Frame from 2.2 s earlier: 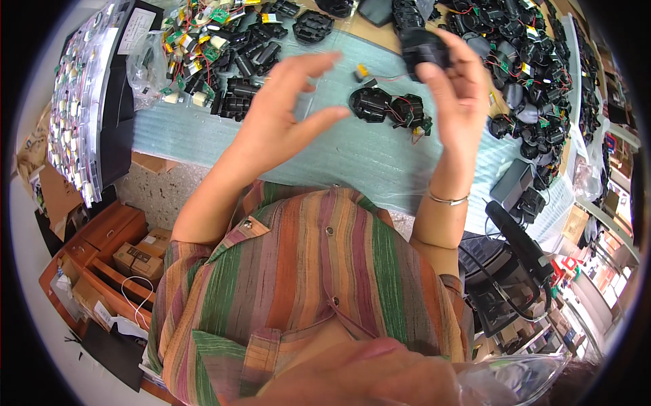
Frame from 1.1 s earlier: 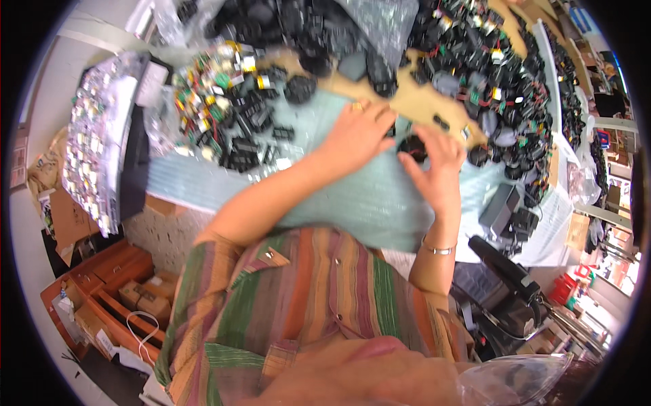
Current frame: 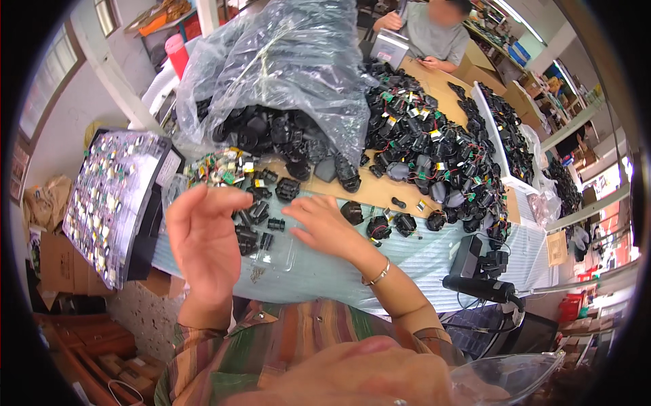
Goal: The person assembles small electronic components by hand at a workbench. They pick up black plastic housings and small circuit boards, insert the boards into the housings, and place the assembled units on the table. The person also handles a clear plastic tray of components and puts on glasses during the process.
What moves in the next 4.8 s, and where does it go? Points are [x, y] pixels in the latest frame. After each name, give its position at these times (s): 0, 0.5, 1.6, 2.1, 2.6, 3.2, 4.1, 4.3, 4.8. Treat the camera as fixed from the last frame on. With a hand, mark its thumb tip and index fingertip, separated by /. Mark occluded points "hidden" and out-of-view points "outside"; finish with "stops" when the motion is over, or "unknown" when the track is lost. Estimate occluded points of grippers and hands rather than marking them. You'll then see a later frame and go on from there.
black plastic housing: hidden hidden [273, 190] [208, 191] [175, 199] [215, 210] [282, 223] [292, 227] [312, 243]
motor with green circuit board: hidden hidden hidden hidden hidden [243, 182] [339, 209] [353, 204] [345, 209]
left hand: [177, 259]/[195, 181] [243, 210]/[236, 189] [269, 200]/[267, 181] [202, 195]/[209, 183] [169, 198]/[164, 185] [212, 210]/[214, 193] [283, 224]/[290, 204] [295, 231]/[303, 213] [311, 249]/[324, 228]
right hand: [297, 228]/[289, 210] [303, 185]/[303, 170] [278, 208]/[281, 187] [291, 224]/[286, 213] [249, 222]/[237, 216] [243, 174]/[238, 167] [333, 212]/[329, 200] [348, 215]/[348, 193] [341, 217]/[340, 199]

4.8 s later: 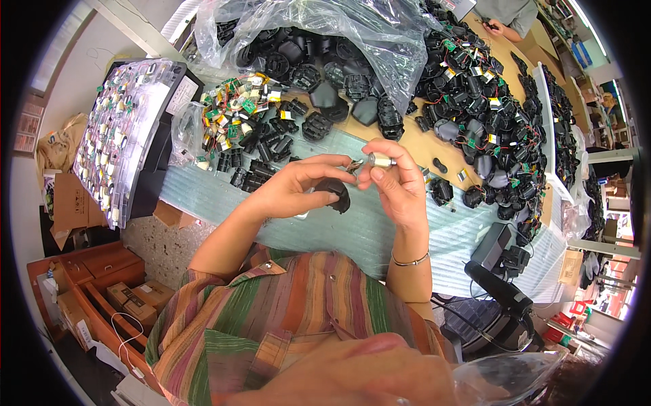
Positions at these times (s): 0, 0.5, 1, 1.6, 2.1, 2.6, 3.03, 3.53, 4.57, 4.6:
black plastic housing: [333, 194] [314, 145] [323, 143] [337, 154] [310, 145] [267, 127] [290, 142] [317, 151] [327, 159] [326, 159]
motor with green circuit board: [378, 161] [394, 155] [350, 163] [341, 157] [316, 147] [273, 125] [296, 143] [321, 151] hidden hidden
small black plastic cover: [298, 164] [298, 164] [298, 164] [298, 164] [298, 164] [298, 164] [311, 165] [341, 163] [330, 160] [329, 160]
left hand: [330, 201]/[349, 178] [310, 141]/[315, 120] [321, 151]/[319, 116] [331, 161]/[331, 129] [313, 148]/[310, 125] [270, 125]/[266, 104] [293, 143]/[289, 121] [314, 152]/[315, 128] [315, 155]/[325, 139] [315, 156]/[325, 139]
right hand: [371, 170]/[374, 148] [387, 165]/[401, 135] [344, 173]/[350, 146] [345, 166]/[353, 154] [356, 159]/[376, 142] [308, 174]/[305, 161] [317, 182]/[317, 165] [333, 172]/[342, 155] stops

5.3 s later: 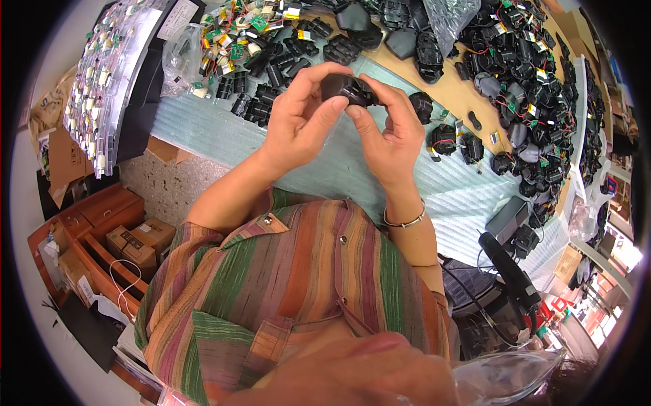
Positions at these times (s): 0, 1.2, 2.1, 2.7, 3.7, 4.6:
black plastic housing: [348, 91] [449, 113] stops
black plastic housing: [342, 50] [342, 50] [280, 46] [208, 66] [201, 75] [287, 72]
motor with green circuit board: hidden hidden hidden hidden [252, 23] [322, 54]
left hand: [341, 102]/[344, 72] [353, 119]/[362, 98] [281, 63]/[284, 35] [210, 71]/[202, 48] [207, 71]/[203, 55] [294, 69]/[301, 50]
right hand: [346, 111]/[364, 78] [453, 114]/[461, 105] [359, 100]/[358, 72] [305, 101]/[301, 86] [248, 26]/[240, 14] [335, 42]/[333, 36]

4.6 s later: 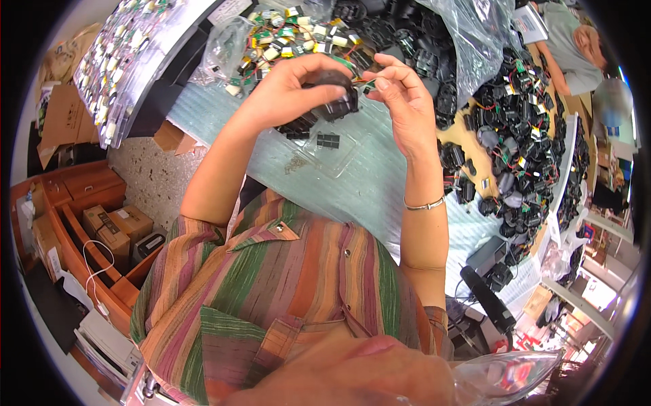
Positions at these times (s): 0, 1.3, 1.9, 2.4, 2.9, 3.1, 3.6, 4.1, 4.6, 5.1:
black plastic housing: [334, 93] [362, 107] [369, 178] [373, 190] [365, 129] [363, 129] [368, 115] [377, 118] [348, 95] [336, 76]
motor with green circuit board: [366, 85] [378, 95] [380, 132] [400, 124] [385, 125] [386, 128] [377, 124] [379, 120] [348, 99] [339, 78]
left hand: [339, 92]/[348, 76] [360, 105]/[375, 87] [363, 185]/[388, 171] [362, 191]/[382, 182] [359, 118]/[369, 108] [358, 118]/[368, 110] [355, 113]/[365, 92] [361, 114]/[373, 97] [352, 101]/[346, 76] [333, 76]/[334, 53]
right hand: [381, 78]/[379, 71] [370, 98]/[375, 70] [405, 114]/[381, 102] [418, 135]/[419, 110] [379, 145]/[391, 125] [381, 142]/[393, 126] [374, 134]/[386, 116] [375, 132]/[389, 120] [386, 128]/[402, 117] [335, 150]/[329, 139]

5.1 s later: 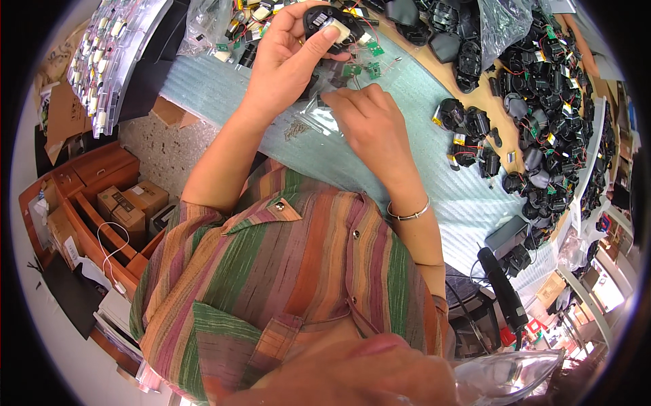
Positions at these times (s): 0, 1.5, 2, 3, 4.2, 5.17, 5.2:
black plastic housing: [331, 27] [399, 32] [405, 71] [384, 72] [420, 86] stops
motor with green circuit board: [337, 30] [410, 42] [410, 63] hidden hidden hidden hidden
small black plastic cover: [327, 98] [440, 86] [434, 90] [420, 81] hidden hidden hidden
black plastic housing: hidden hidden hidden [430, 32] [414, 28] outside outside
left hand: [329, 28]/[328, 4] [402, 50]/[410, 12] [401, 62]/[417, 49] [397, 89]/[397, 53] [398, 23]/[426, 6] outside outside
right hand: [340, 112]/[332, 100] [423, 98]/[445, 87] [403, 97]/[433, 85] [391, 96]/[419, 66] [428, 89]/[437, 65] [398, 76]/[401, 58] [396, 75]/[398, 58]

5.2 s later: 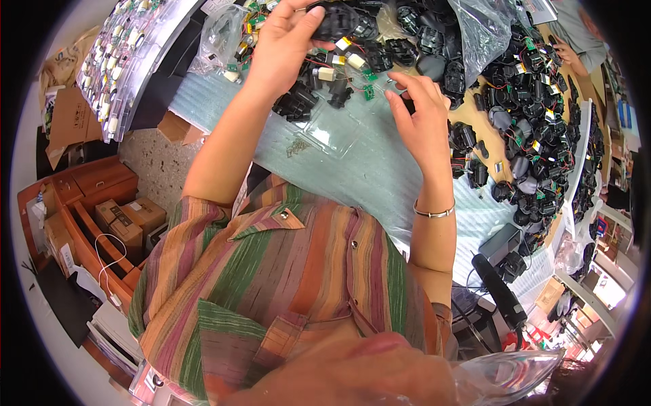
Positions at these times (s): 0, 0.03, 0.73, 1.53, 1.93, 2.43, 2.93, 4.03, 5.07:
black plastic housing: [331, 20] [322, 21] [291, 44] [356, 119] [358, 90] [351, 91] [353, 87] [362, 87] [370, 86]
motor with green circuit board: [357, 62] [357, 62] [355, 62] [386, 112] [400, 130] [398, 122] [405, 110] [408, 110] [433, 104]
left hand: [310, 14]/[317, 0] [301, 14]/[308, 1] [285, 37]/[295, 27] [362, 120]/[370, 110] [356, 75]/[365, 75] [357, 93]/[363, 71] [362, 88]/[368, 61] [364, 86]/[373, 63] [366, 86]/[371, 58]
right hand: [390, 97]/[392, 81] [388, 96]/[389, 80] [361, 84]/[360, 75] [392, 93]/[385, 78] [407, 115]/[401, 95] [380, 135]/[385, 113] [414, 118]/[412, 98] [399, 116]/[409, 102] [424, 112]/[435, 100]

